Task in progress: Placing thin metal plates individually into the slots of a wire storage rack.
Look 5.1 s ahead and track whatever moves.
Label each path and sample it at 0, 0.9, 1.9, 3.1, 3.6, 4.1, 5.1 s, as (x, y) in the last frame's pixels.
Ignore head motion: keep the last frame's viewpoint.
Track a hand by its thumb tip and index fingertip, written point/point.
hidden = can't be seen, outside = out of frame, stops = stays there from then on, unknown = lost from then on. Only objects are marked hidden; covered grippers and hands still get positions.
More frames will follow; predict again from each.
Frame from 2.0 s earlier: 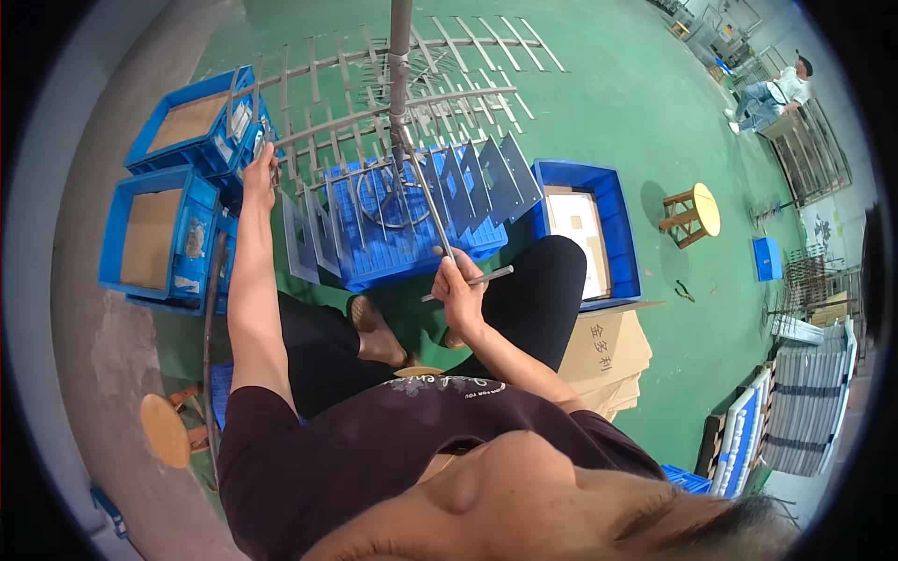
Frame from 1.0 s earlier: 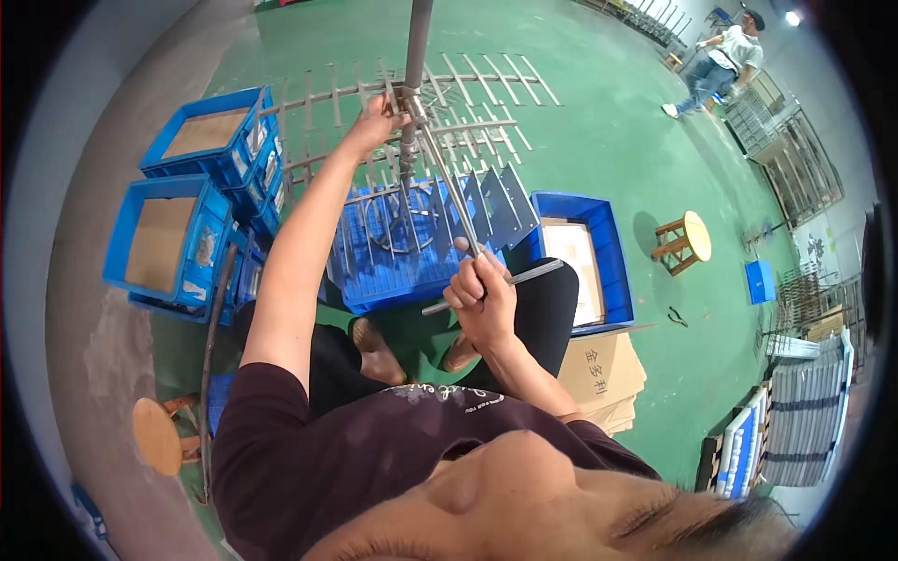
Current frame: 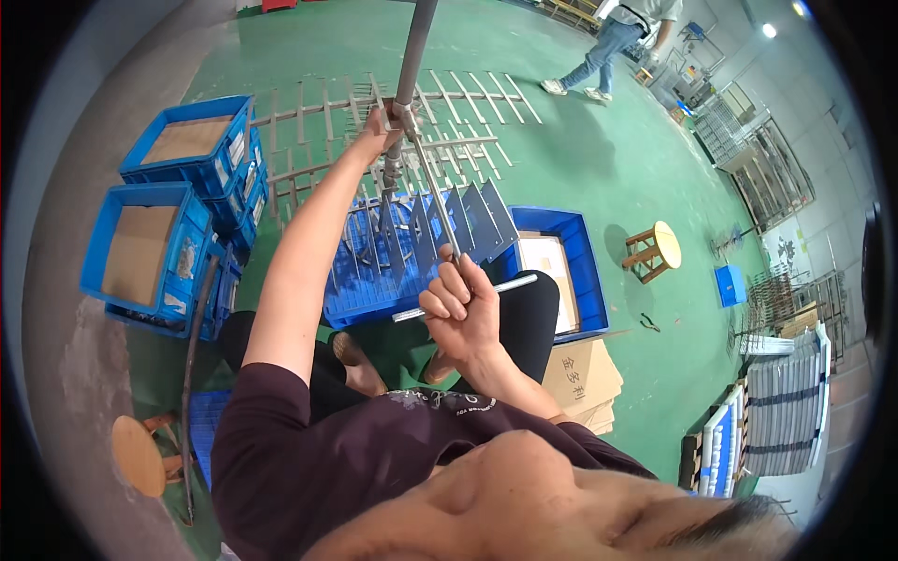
metal T-handle socket wrench: (441, 210) (446, 207) (441, 208) (456, 236) (447, 221) (463, 201) (436, 209)
left hand: (407, 119)/(411, 108) (399, 167)/(398, 163) (460, 289)/(438, 291) (471, 306)/(441, 306) (473, 295)/(459, 295) (488, 292)/(487, 274) (387, 127)/(386, 112)
right hand: (463, 257)/(452, 249) (469, 250)/(459, 251) (508, 216)/(490, 214) (546, 224)/(543, 256) (512, 234)/(498, 237) (481, 255)/(474, 228) (455, 278)/(459, 244)

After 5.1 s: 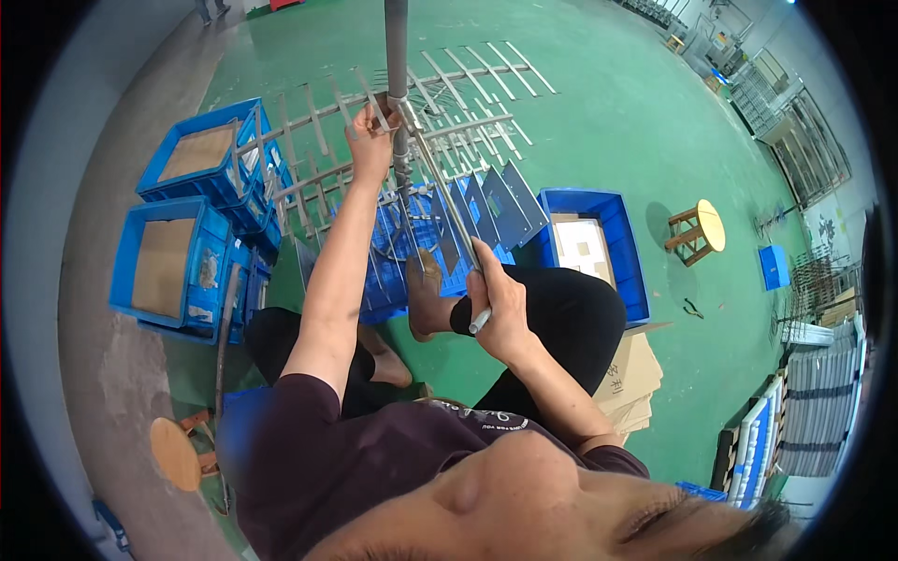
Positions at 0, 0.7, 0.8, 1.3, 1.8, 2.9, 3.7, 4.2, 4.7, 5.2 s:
left hand: (397, 118)/(394, 102) (390, 116)/(382, 100) (388, 113)/(379, 97) (404, 108)/(397, 86) (394, 107)/(389, 83) (403, 108)/(394, 89) (399, 111)/(402, 94) (396, 114)/(397, 91) (363, 115)/(364, 103) (217, 158)/(243, 155)
right hand: (474, 282)/(476, 245) (478, 281)/(479, 246) (479, 280)/(480, 245) (483, 277)/(483, 243) (476, 279)/(477, 245) (472, 277)/(469, 247) (471, 273)/(467, 242) (457, 285)/(449, 250) (455, 277)/(440, 249) (463, 274)/(446, 248)

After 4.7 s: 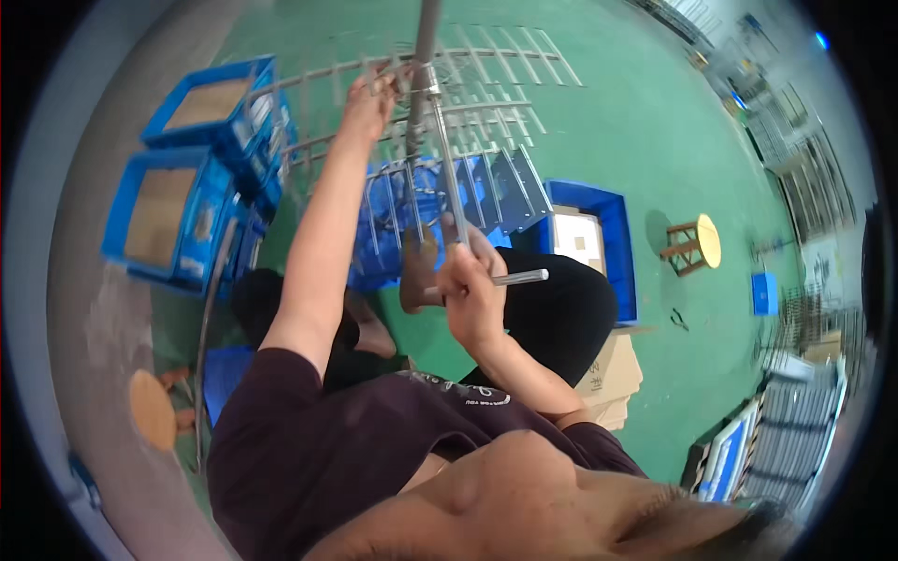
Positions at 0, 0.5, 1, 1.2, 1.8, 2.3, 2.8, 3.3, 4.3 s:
left hand: (383, 84)/(385, 72) (232, 108)/(257, 108) (256, 93)/(265, 102) (245, 97)/(257, 103) (439, 293)/(439, 305) (450, 253)/(479, 259) (426, 221)/(460, 202) (442, 221)/(443, 232) (435, 210)/(442, 220)
right hand: (458, 251)/(446, 222) (466, 249)/(452, 221) (456, 262)/(447, 222) (458, 262)/(443, 223) (491, 247)/(503, 210) (483, 273)/(495, 266) (501, 275)/(513, 274) (509, 292)/(525, 286) (483, 289)/(498, 273)

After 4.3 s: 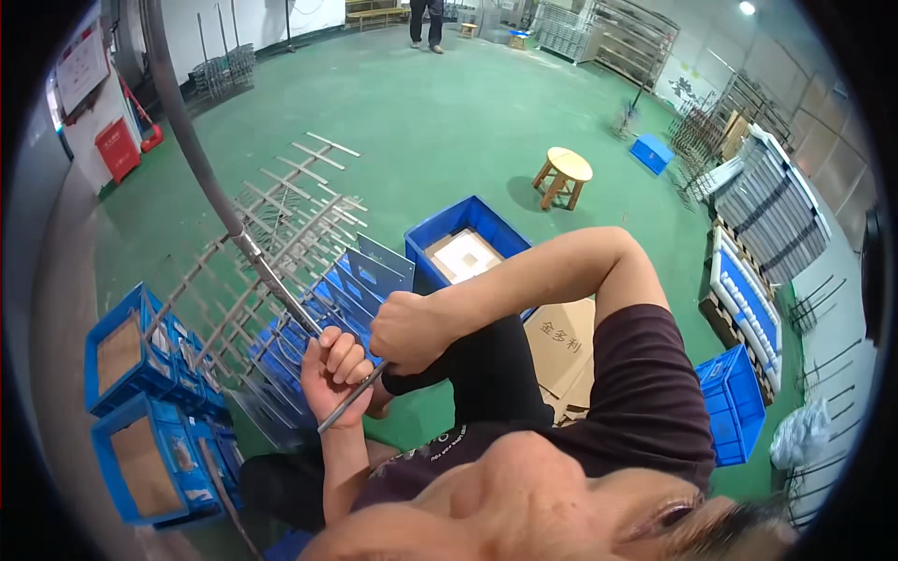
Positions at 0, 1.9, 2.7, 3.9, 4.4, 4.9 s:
right hand: (397, 368)/(398, 347) (395, 373)/(394, 349) (377, 302)/(379, 279) (387, 387)/(399, 349) (392, 381)/(397, 351) (394, 378)/(396, 352)

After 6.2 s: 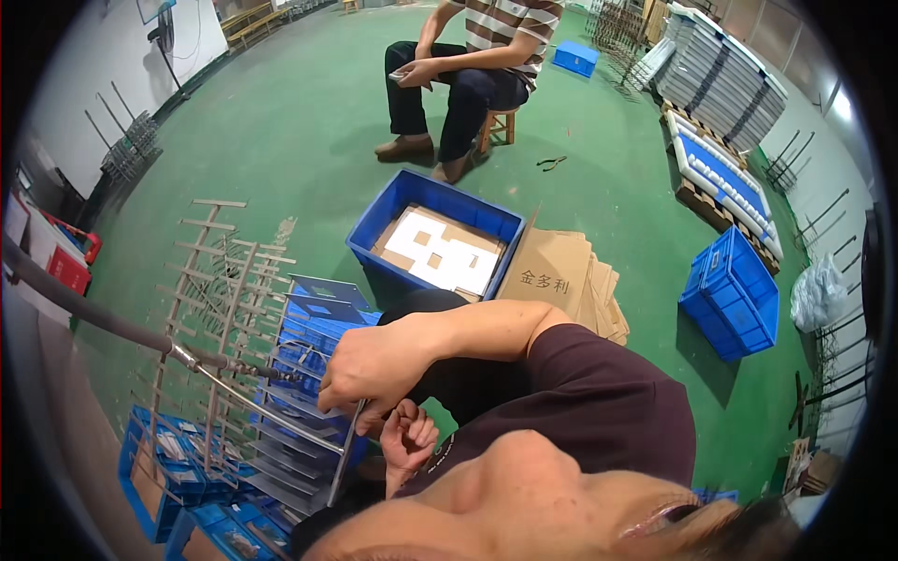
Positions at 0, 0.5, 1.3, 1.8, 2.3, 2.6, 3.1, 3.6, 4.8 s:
right hand: (369, 418)/(350, 397) (358, 257)/(348, 265) (363, 277)/(353, 271) (361, 298)/(353, 295) (362, 307)/(354, 307) (360, 283)/(353, 278) (362, 305)/(354, 305) (360, 323)/(349, 323) (366, 303)/(358, 300)

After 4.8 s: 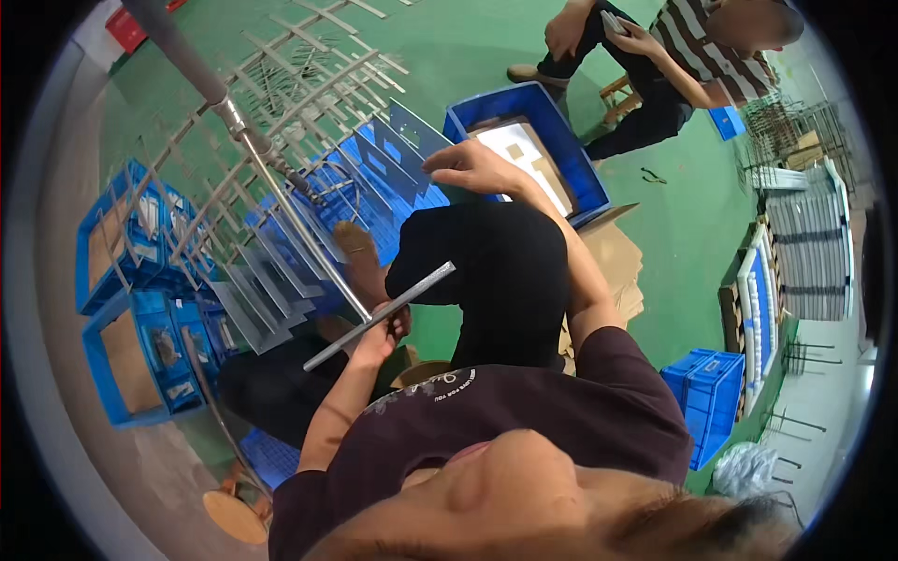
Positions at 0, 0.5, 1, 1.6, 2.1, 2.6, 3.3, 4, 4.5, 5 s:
right hand: (443, 176)/(434, 168) (451, 150)/(447, 134) (451, 158)/(440, 142) (457, 163)/(440, 156) (456, 159)/(442, 150) (448, 164)/(437, 156) (457, 157)/(451, 135) (437, 187)/(427, 174) (595, 175)/(578, 174) (581, 215)/(582, 203)

